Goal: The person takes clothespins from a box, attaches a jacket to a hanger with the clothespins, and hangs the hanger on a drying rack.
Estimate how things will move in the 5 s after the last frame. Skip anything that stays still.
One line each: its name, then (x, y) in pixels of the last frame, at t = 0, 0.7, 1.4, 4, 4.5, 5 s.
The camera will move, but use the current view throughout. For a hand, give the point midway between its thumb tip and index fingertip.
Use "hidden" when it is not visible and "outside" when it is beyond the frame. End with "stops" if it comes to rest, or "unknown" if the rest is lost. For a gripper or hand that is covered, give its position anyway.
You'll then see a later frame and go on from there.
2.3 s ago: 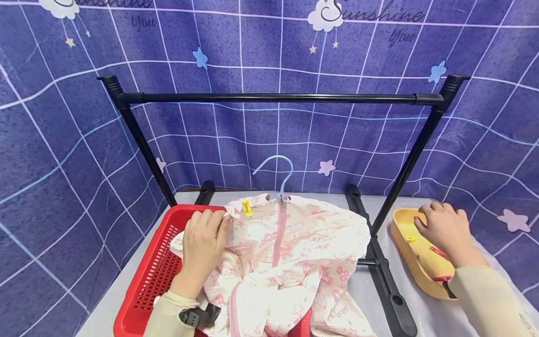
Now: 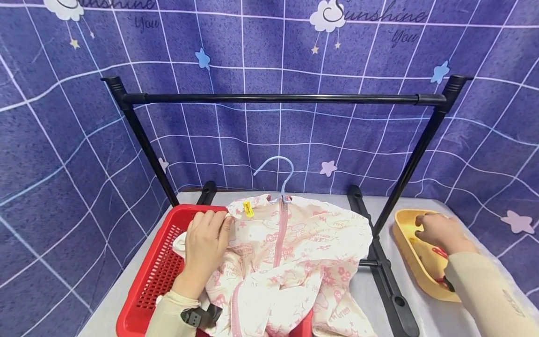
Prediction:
yellow clothespin: (413, 241) hidden hidden hidden (414, 236) (416, 229)

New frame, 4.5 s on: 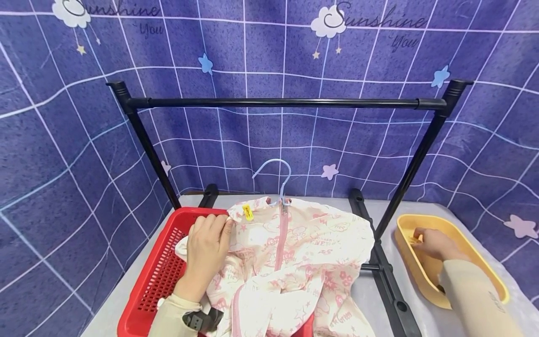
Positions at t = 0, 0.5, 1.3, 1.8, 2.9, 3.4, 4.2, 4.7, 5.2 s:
yellow clothespin: (416, 241) (418, 234) (422, 230) (422, 228) (420, 223) (420, 220) stops
right hand: (408, 243) (409, 237) (412, 234) (411, 232) (408, 222) (408, 219) stops

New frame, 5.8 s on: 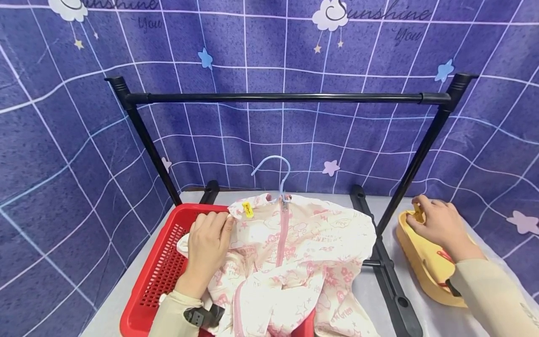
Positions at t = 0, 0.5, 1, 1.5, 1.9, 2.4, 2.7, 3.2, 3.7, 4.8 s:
yellow clothespin: (417, 213) (414, 214) (411, 217) (404, 219) (401, 220) (398, 221) (396, 221) (392, 219) (387, 217) (383, 214)
right hand: (406, 211) (403, 213) (399, 214) (392, 216) (389, 216) (387, 218) (386, 217) (381, 216) (377, 216) (375, 212)

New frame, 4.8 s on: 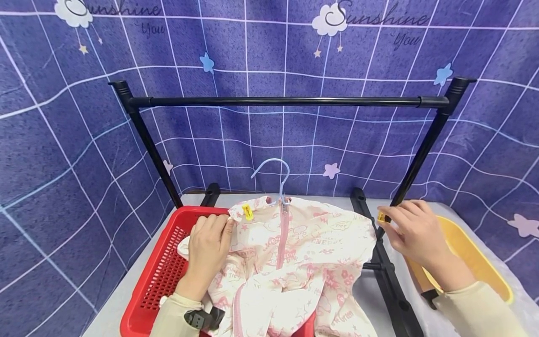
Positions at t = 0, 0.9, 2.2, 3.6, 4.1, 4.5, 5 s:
yellow clothespin: (382, 216) (375, 217) (364, 218) (351, 217) (343, 215) (339, 214) (338, 212)
right hand: (374, 214) (369, 216) (360, 218) (348, 218) (341, 217) (337, 215) (337, 213)

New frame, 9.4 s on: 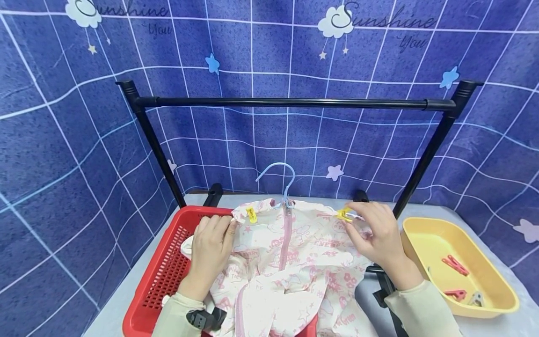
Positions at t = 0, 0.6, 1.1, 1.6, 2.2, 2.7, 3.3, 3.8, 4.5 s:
right hand: (341, 214) (342, 212) (345, 214) (345, 216) (344, 220) (341, 222) (341, 223) stops

